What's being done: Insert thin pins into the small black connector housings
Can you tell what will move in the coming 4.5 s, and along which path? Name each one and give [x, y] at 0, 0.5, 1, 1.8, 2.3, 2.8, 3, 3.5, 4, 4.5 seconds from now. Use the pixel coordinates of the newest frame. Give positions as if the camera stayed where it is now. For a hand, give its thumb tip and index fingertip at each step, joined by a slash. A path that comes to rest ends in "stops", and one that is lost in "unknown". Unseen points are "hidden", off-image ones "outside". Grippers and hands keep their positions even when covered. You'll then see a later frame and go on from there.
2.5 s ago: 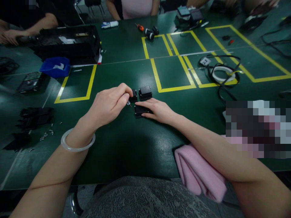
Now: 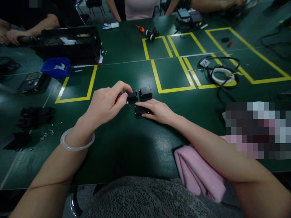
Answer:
small clear-handled screwdriver: [126, 102] [137, 107] [142, 102] [143, 102] [142, 102] [150, 92] [158, 87] [161, 92] [161, 93] [164, 91]
left hand: [125, 94]/[129, 93] [136, 101]/[141, 97] [133, 109]/[132, 109] [136, 114]/[134, 115] [131, 127]/[132, 128] [135, 129]/[135, 131] [135, 129]/[135, 130] [139, 112]/[138, 107] [140, 111]/[143, 107] [135, 107]/[142, 104]
right hand: [142, 114]/[134, 103] [138, 116]/[134, 113] [141, 107]/[138, 112] [141, 106]/[138, 111] [141, 107]/[137, 111] [146, 95]/[140, 100] [150, 89]/[144, 94] [151, 89]/[152, 91] [159, 81]/[158, 91] [165, 78]/[158, 90]

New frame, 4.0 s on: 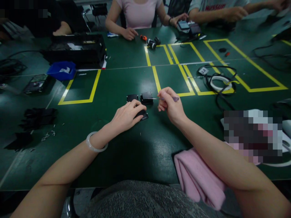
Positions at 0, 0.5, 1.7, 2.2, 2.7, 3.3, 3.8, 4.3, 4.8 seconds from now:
small clear-handled screwdriver: [161, 99] [164, 97] [162, 96] [156, 104] [155, 105] [155, 103] [155, 104] [155, 106] [155, 106]
small black connector housing: [141, 114] [141, 114] [137, 113] [134, 112] [134, 113] [134, 112] [134, 110] stops
left hand: [141, 115]/[144, 111] [136, 111]/[143, 108] [132, 115]/[138, 109] [136, 115]/[137, 108] [136, 115]/[137, 108] [134, 115]/[138, 106] [134, 113]/[138, 106] [134, 113]/[137, 108] [134, 113]/[136, 107]
right hand: [160, 87]/[159, 96] [166, 85]/[159, 96] [165, 84]/[163, 93] [153, 95]/[157, 102] [150, 97]/[155, 104] [150, 98]/[157, 100] [152, 98]/[158, 99] [152, 102]/[158, 104] [152, 102]/[158, 105]

